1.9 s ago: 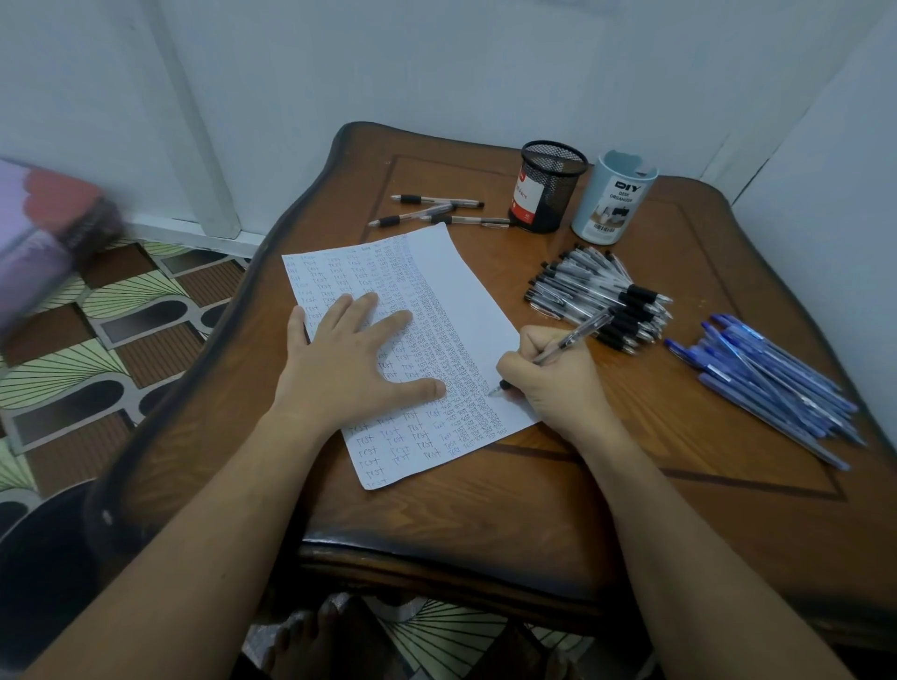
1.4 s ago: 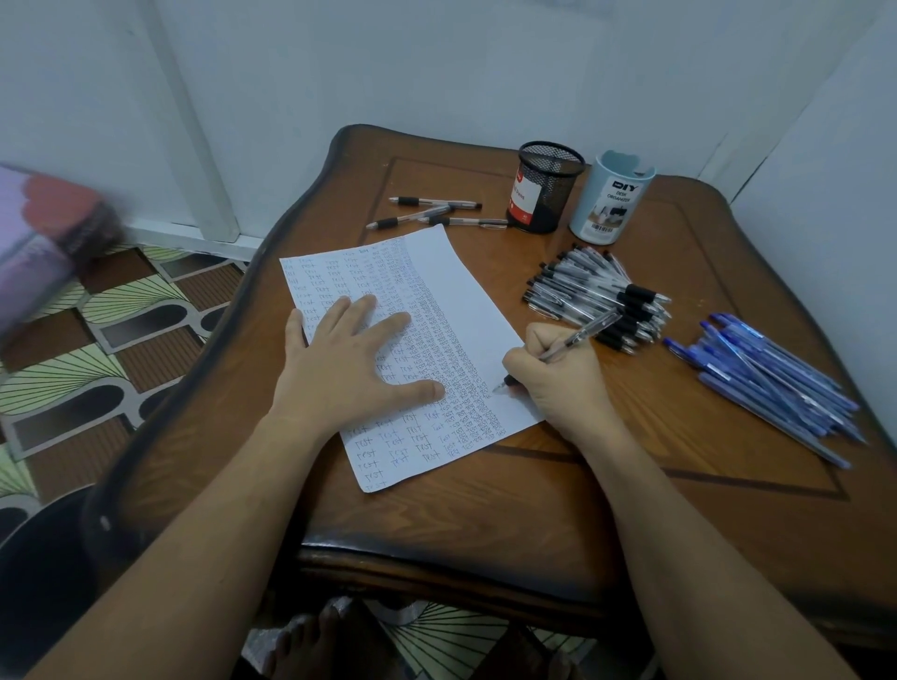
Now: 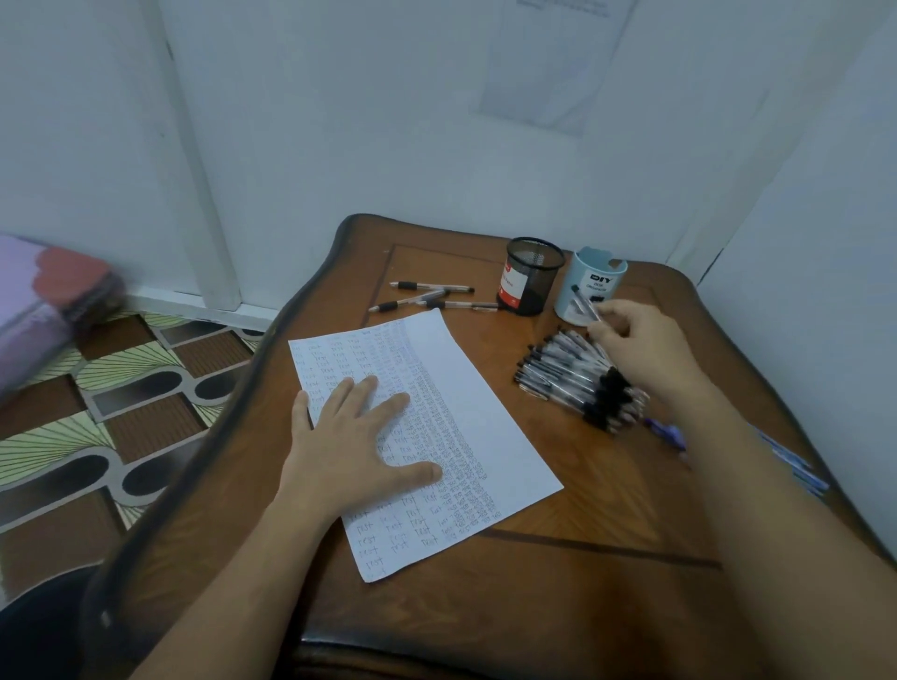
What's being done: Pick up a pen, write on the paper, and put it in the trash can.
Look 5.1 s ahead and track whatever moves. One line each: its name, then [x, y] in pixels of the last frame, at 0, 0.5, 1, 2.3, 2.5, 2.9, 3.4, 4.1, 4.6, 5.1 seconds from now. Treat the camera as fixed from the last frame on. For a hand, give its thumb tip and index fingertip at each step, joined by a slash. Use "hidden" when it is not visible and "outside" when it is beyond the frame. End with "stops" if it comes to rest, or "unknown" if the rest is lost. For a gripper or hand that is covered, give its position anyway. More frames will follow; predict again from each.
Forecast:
clear pen with black grip: [594, 317] [598, 346] hidden hidden hidden hidden hidden hidden hidden hidden
clear pen with black grip: [461, 304] [461, 304] [461, 304] [515, 315] [551, 370] [533, 408] [526, 417] [550, 438] stops
right hand: [590, 317]/[589, 302] [588, 341]/[586, 344] [563, 330]/[558, 317] [544, 289]/[533, 285] [565, 320]/[564, 289] [513, 366]/[521, 329] [547, 380]/[483, 413] [487, 453]/[523, 471] stops

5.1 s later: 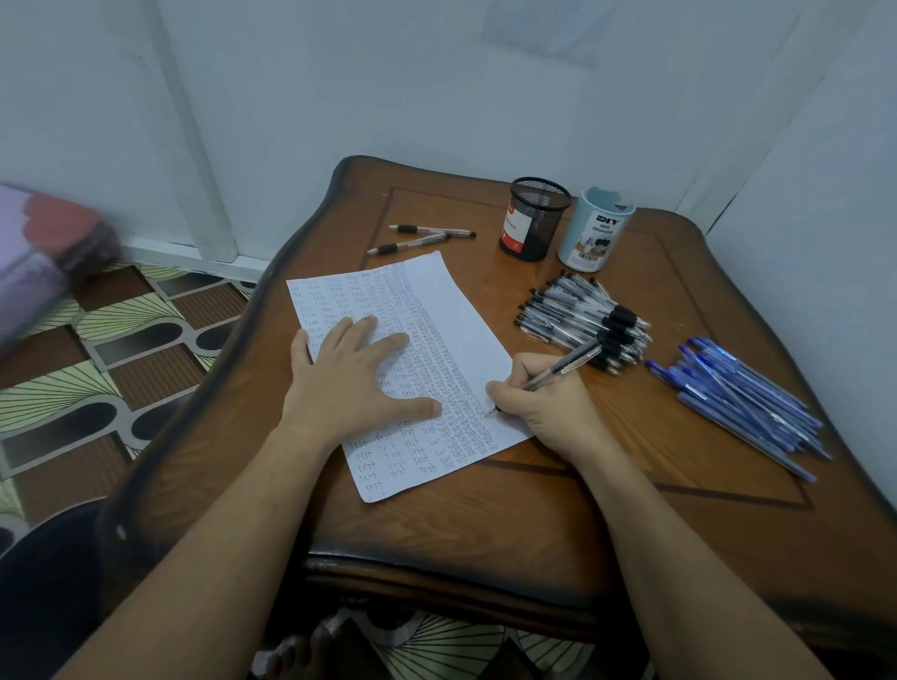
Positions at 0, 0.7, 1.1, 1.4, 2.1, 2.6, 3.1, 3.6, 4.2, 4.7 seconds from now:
clear pen with black grip: [548, 376] [551, 374] [565, 364] [559, 355] [545, 362] [600, 253] [606, 288] hidden hidden hidden
clear pen with black grip: [408, 244] [408, 244] [408, 244] [408, 244] [408, 244] [408, 244] [408, 244] [408, 244] [408, 244] [430, 219]
right hand: [488, 391]/[526, 406] [493, 388]/[529, 400] [507, 372]/[538, 387] [543, 320]/[519, 371] [546, 335]/[524, 358] [592, 249]/[581, 241] [598, 292]/[590, 279] [550, 266]/[539, 239] [434, 245]/[415, 227] [447, 220]/[438, 219]

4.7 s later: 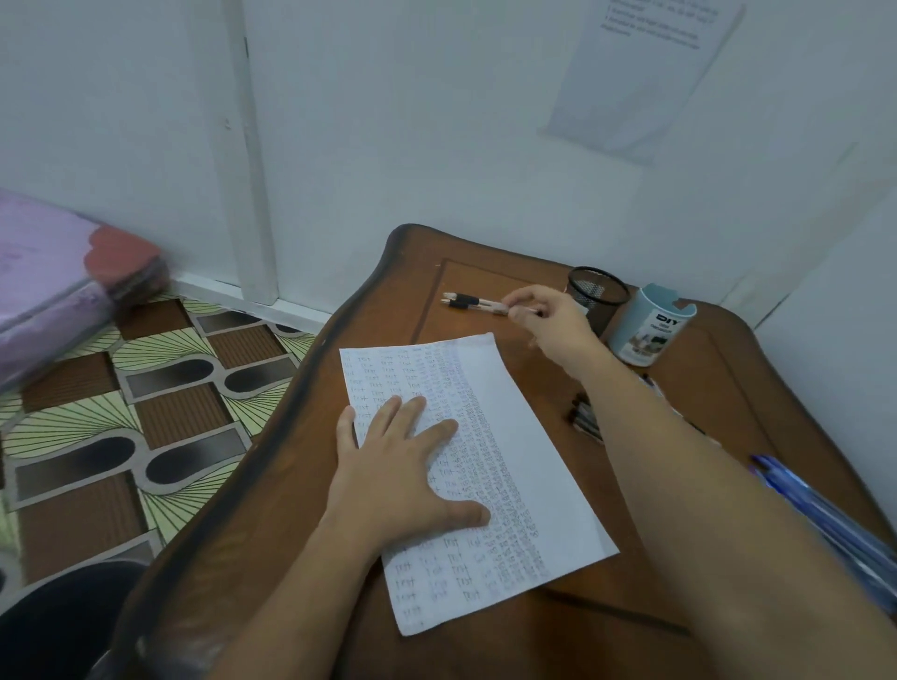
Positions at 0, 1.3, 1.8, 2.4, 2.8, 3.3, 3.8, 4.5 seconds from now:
clear pen with black grip: [493, 306] [608, 487] [607, 467] [632, 487] [628, 503] [622, 517] [622, 513] [627, 509]
right hand: [510, 307]/[501, 306] [604, 429]/[611, 398] [624, 428]/[616, 452] [585, 465]/[588, 476] [554, 496]/[578, 510] [555, 537]/[567, 525] [558, 512]/[582, 535] [563, 499]/[587, 529]

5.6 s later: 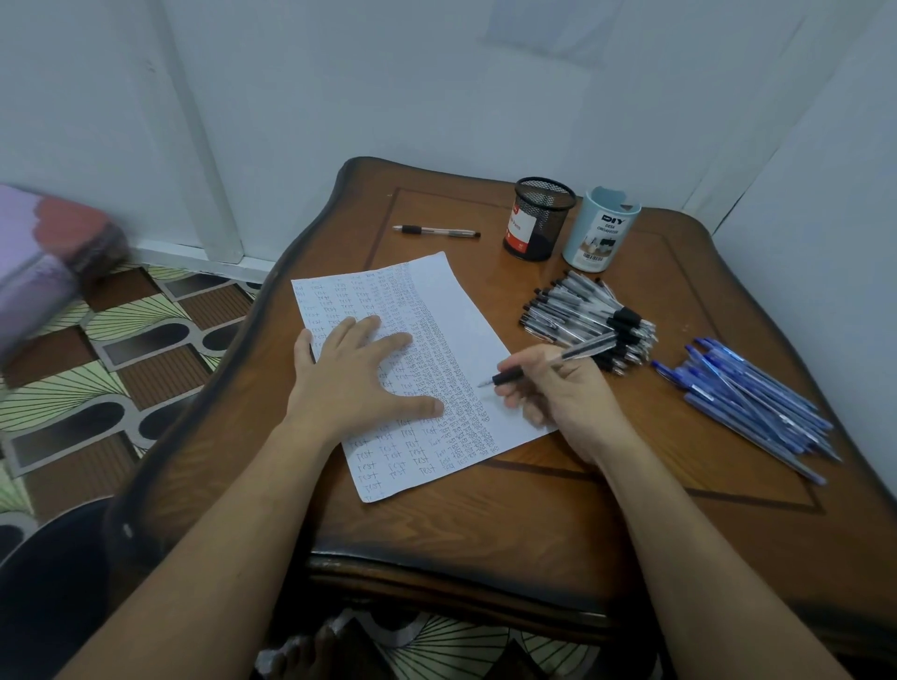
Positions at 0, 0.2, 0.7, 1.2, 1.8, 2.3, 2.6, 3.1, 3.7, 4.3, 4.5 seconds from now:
clear pen with black grip: [549, 363] [563, 384] [552, 383] [550, 382] [552, 382] [555, 383] [583, 371] [535, 366] [552, 364] [609, 294] [588, 309]
right hand: [520, 350]/[502, 374] [488, 388]/[520, 395] [498, 396]/[534, 406] [498, 396]/[531, 405] [502, 396]/[532, 408] [506, 396]/[542, 401] [526, 365]/[551, 383] [535, 322]/[505, 341] [545, 331]/[528, 346] [594, 276]/[589, 273] [591, 284]/[582, 278]

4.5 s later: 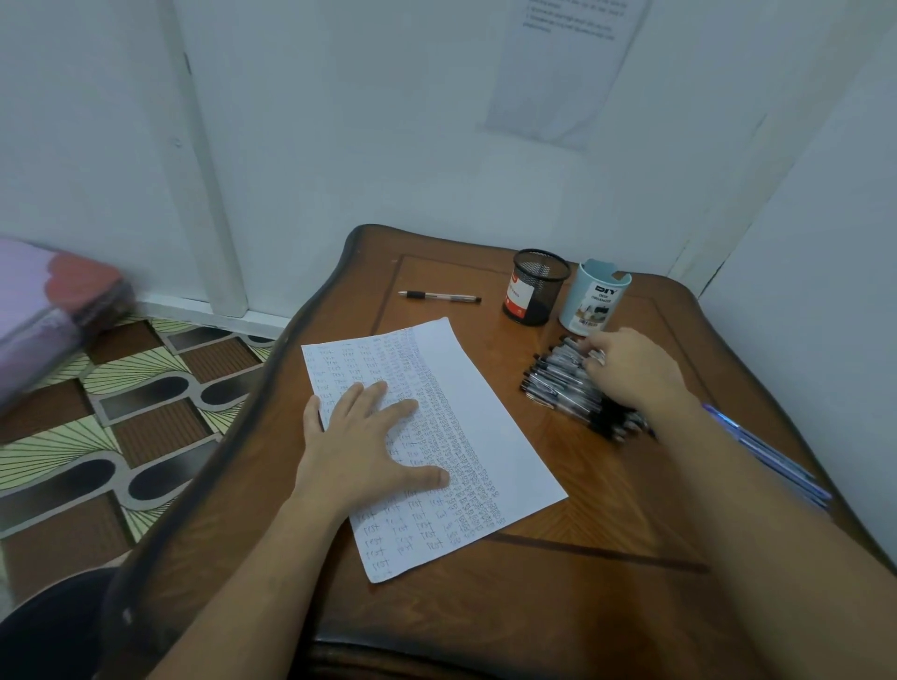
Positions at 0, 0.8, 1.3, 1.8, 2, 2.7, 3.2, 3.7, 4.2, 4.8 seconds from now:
clear pen with black grip: [586, 379] [507, 437] stops
clear pen with black grip: [440, 296] [440, 296] [437, 296] [528, 349] [563, 414] [555, 442] [564, 464] stops
right hand: [589, 352]/[579, 345] [474, 313]/[464, 289] [465, 299]/[466, 299] [560, 291]/[545, 279] [567, 351]/[555, 332] [554, 414]/[520, 433] [492, 469]/[527, 483] [502, 479]/[538, 495] [507, 476]/[544, 494] [510, 481]/[546, 492]

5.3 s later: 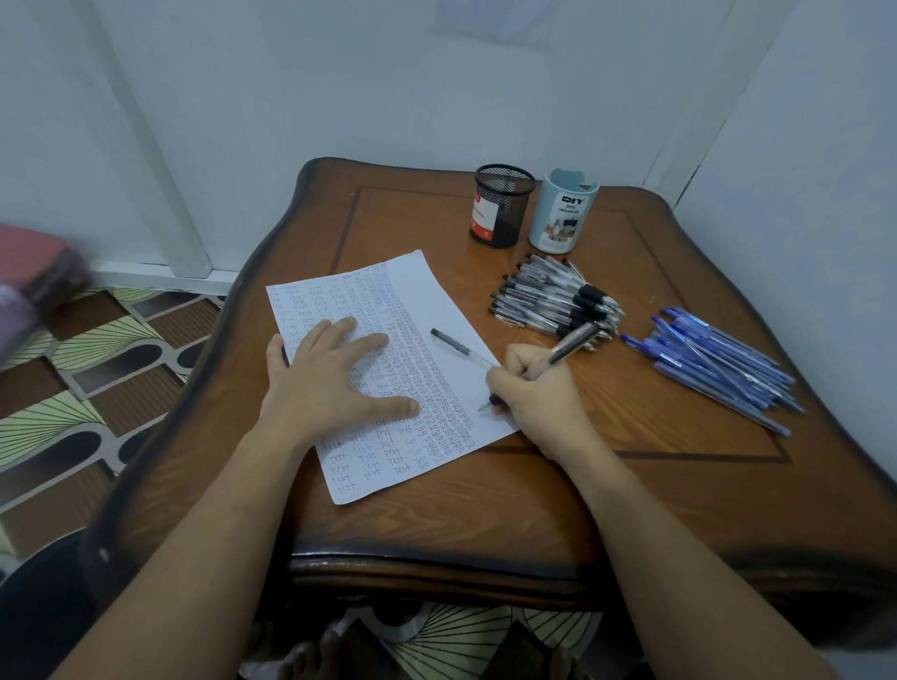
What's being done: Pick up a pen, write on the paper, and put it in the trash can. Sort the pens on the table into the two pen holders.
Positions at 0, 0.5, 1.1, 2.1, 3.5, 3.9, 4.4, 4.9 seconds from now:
clear pen with black grip: [544, 365] [510, 364] [555, 330] [527, 342] stops
left hand: [420, 399]/[384, 332] [423, 401]/[385, 332] [423, 400]/[385, 332] [422, 391]/[386, 333] [442, 341]/[422, 309] [513, 231]/[466, 184] [533, 208]/[474, 182] [517, 199]/[471, 163]
right hand: [488, 379]/[517, 390] [489, 328]/[491, 347] [538, 320]/[531, 307] [535, 396]/[532, 375] [517, 387]/[523, 341] [514, 384]/[518, 333] [505, 414]/[500, 399] [520, 379]/[522, 331]

